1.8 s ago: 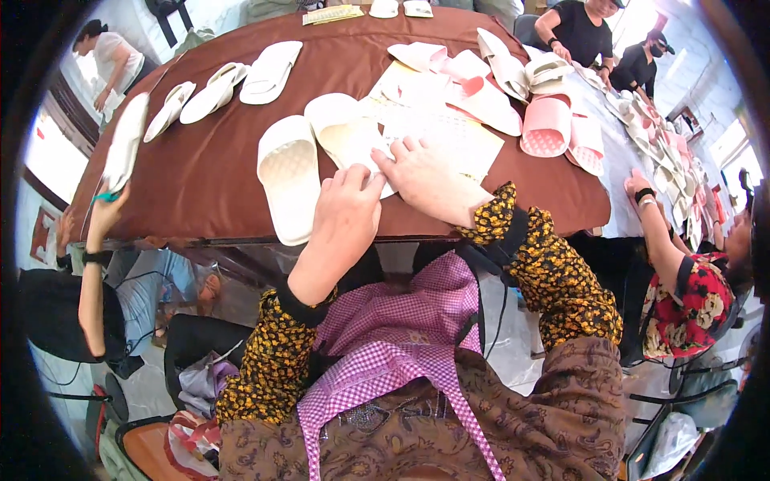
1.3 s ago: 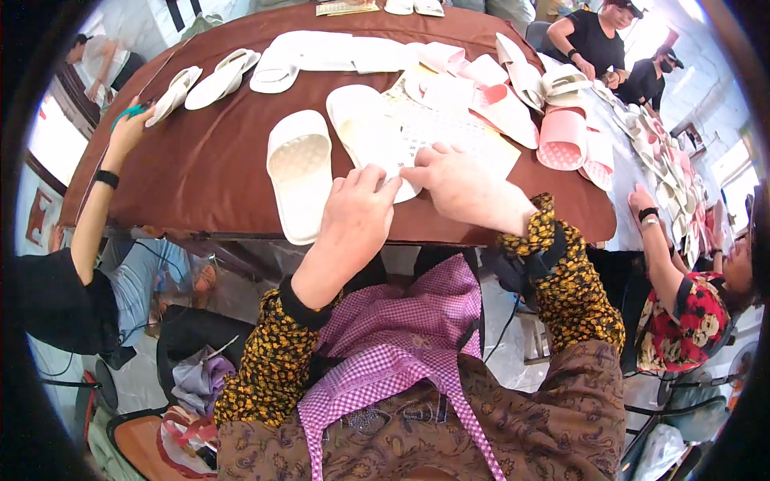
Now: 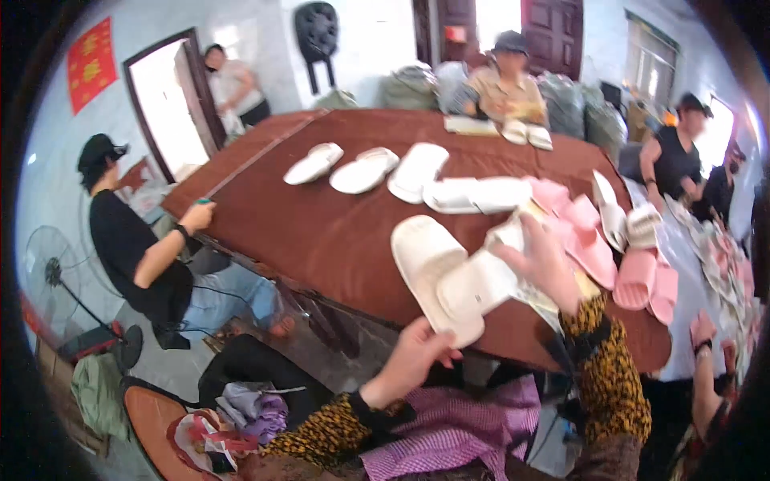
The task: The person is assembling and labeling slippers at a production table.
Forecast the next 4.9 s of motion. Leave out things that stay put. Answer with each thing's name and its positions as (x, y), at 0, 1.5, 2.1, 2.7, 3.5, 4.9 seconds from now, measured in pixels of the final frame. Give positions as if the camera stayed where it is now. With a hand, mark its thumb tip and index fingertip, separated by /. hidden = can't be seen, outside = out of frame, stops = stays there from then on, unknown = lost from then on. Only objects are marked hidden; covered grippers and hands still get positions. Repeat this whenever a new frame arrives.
white slide slipper: (430, 267) (567, 194) (699, 257) hidden hidden hidden
white slide slipper: (484, 274) (593, 241) (700, 279) hidden hidden hidden
white slide slipper: (455, 196) (455, 196) (468, 194) (464, 193) (466, 240) (440, 280)
white slide slipper: (499, 194) (499, 194) (508, 195) (498, 190) (517, 270) (526, 297)
left hand: (454, 333)/(457, 324) (532, 314)/(529, 309) (461, 220)/(456, 204) (464, 198)/(445, 186) (451, 253)/(450, 221) (426, 290)/(416, 250)
right hand: (503, 245)/(523, 214) (620, 248)/(621, 232) (703, 267)/(708, 263) (667, 228)/(663, 215) (555, 275)/(558, 253) (563, 267)/(554, 268)

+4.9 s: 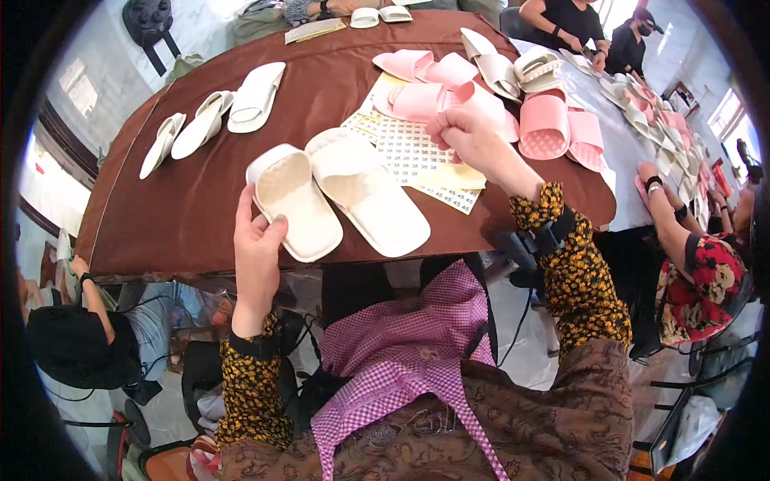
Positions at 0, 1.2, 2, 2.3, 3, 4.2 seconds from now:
small size sticker: hidden hidden hidden (424, 164) (385, 189) (397, 197)
left hand: (283, 220)/(259, 182) (415, 215)/(408, 190) (415, 215)/(408, 190) (416, 215)/(407, 188) (396, 230)/(379, 206) (400, 234)/(391, 204)
right hand: (439, 132)/(429, 137) (425, 171)/(421, 165) (426, 170)/(423, 166) (434, 166)/(428, 162) (403, 177)/(395, 182) (417, 197)/(400, 188)

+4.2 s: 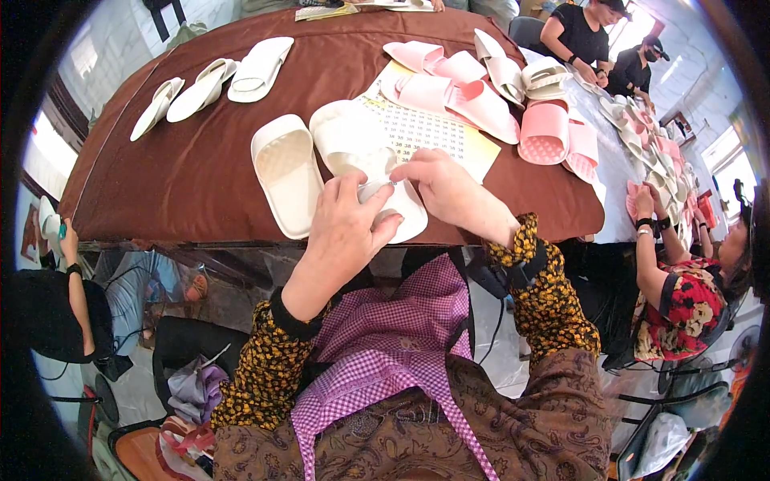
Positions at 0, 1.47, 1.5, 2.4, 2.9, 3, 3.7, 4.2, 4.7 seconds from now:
white slide slipper: (288, 174) (290, 177) (290, 177) (280, 173) (283, 178) (284, 175) (579, 35) hidden hidden
white slide slipper: (365, 166) (367, 170) (367, 170) (384, 133) (348, 164) (346, 164) (596, 87) hidden hidden
left hand: (392, 220)/(385, 189) (269, 179)/(257, 154) (268, 177)/(255, 150) (265, 185)/(224, 154) (270, 205)/(247, 188) (270, 204)/(251, 187) (290, 143)/(282, 105) (351, 137)/(351, 106) (306, 199)/(304, 171)
right hand: (412, 186)/(397, 175) (365, 120)/(354, 99) (358, 124)/(348, 102) (426, 94)/(438, 103) (383, 145)/(385, 155) (376, 159)/(376, 166) (614, 114)/(608, 113) (586, 94)/(580, 88) (428, 61)/(434, 61)

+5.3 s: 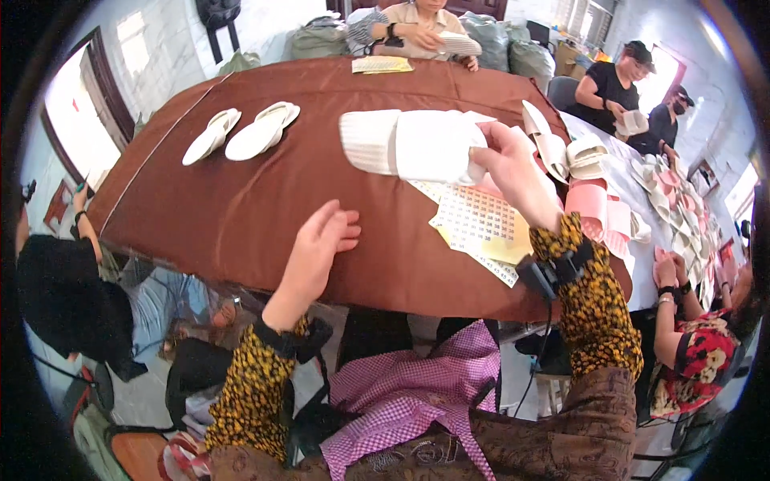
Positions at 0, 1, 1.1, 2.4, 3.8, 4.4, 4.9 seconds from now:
white slide slipper: (375, 142) (374, 218) (378, 219) (340, 239) (344, 229) stops
white slide slipper: (439, 147) (571, 275) (570, 269) (404, 228) (406, 211) stops
left hand: (341, 216)/(346, 204) (314, 181)/(339, 176) (320, 176)/(345, 173) (343, 259)/(329, 234) (463, 275)/(460, 245) unknown
right hand: (474, 154)/(468, 137) (622, 226)/(621, 198) (625, 221)/(622, 193) (418, 196)/(412, 180) (498, 234)/(491, 228) stops

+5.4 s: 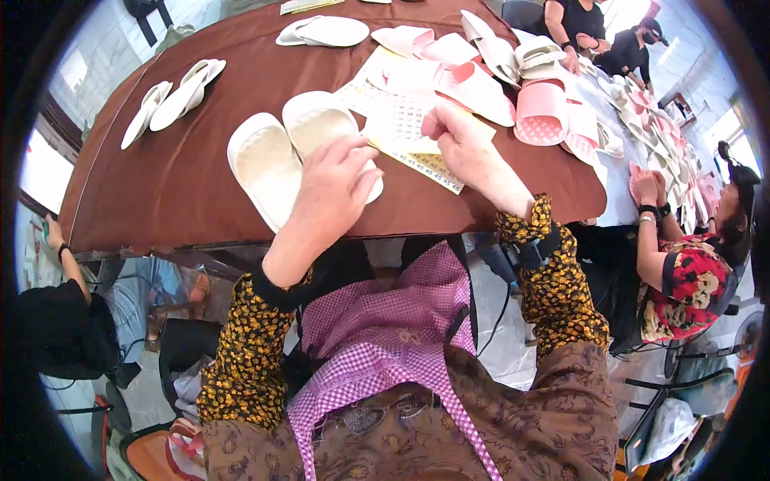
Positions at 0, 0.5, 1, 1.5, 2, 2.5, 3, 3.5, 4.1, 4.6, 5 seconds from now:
white slide slipper: (267, 168) (267, 168) (267, 168) (267, 168) (267, 168) (267, 168) (267, 168) (281, 176) (259, 174) (251, 181) (271, 120)
white slide slipper: (326, 132) (328, 147) (329, 148) (330, 146) (330, 145) (330, 144) (330, 146) (339, 158) (354, 106) (308, 164) (342, 116)
small size sticker: (425, 132) (355, 155) (354, 157) (352, 159) (350, 157) (352, 160) (355, 162) (357, 164) (331, 145) hidden hidden
left hand: (379, 184)/(374, 157) (346, 188)/(328, 164) (346, 186)/(338, 160) (346, 187)/(348, 159) (344, 186)/(347, 159) (345, 187)/(345, 163) (336, 189)/(329, 170) (240, 138)/(238, 127) (211, 179)/(215, 178) (225, 195)/(219, 180) (220, 197)/(212, 171)
right hand: (442, 133)/(428, 131) (369, 146)/(357, 151) (365, 148)/(354, 149) (366, 149)/(353, 151) (366, 147)/(351, 149) (378, 169)/(355, 157) (387, 166)/(374, 161) (312, 103)/(314, 93) (396, 62)/(407, 74) (327, 147)/(333, 164) (369, 102)/(369, 117)

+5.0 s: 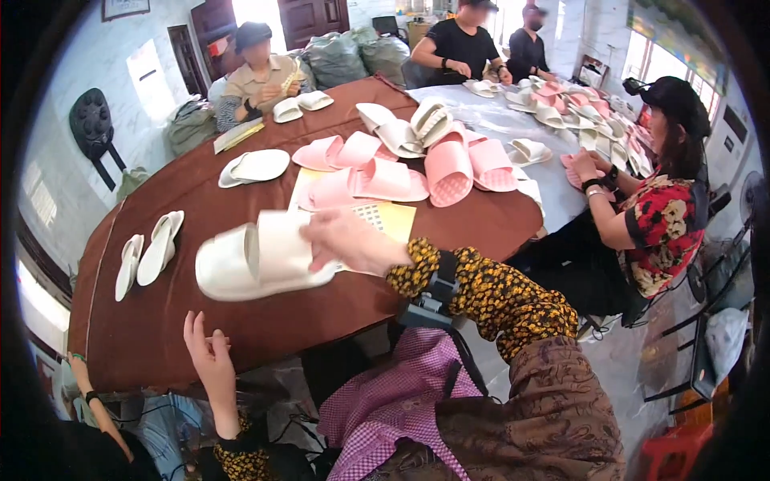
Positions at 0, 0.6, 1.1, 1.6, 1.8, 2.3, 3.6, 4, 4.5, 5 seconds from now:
white slide slipper: (235, 265) (378, 113) stops
white slide slipper: (286, 247) (399, 113) (395, 106) stops
white slide slipper: (155, 256) (155, 256) (158, 252) (164, 242) (188, 250) (272, 308) (311, 292) (246, 303) (251, 297) (246, 297)
white slide slipper: (167, 227) (167, 227) (169, 226) (181, 212) (219, 201) (341, 249) (250, 251) (293, 255) (290, 268) (283, 251)
left hand: (215, 333)/(203, 313) (223, 304)/(212, 281) (165, 281)/(148, 262) (149, 265)/(153, 266) (155, 287)/(163, 283) (222, 343)/(225, 319) (300, 330)/(296, 288) (242, 320)/(235, 297) (250, 317)/(224, 296) (335, 288)/(329, 268)
right hand: (301, 230)/(306, 241) (418, 121)/(410, 115) (494, 173)/(481, 175) (508, 165)/(496, 168) (445, 175)/(431, 172) (374, 219)/(361, 212) (306, 199)/(298, 199) (317, 230)/(309, 220) (322, 237)/(312, 233) (354, 248)/(345, 250)

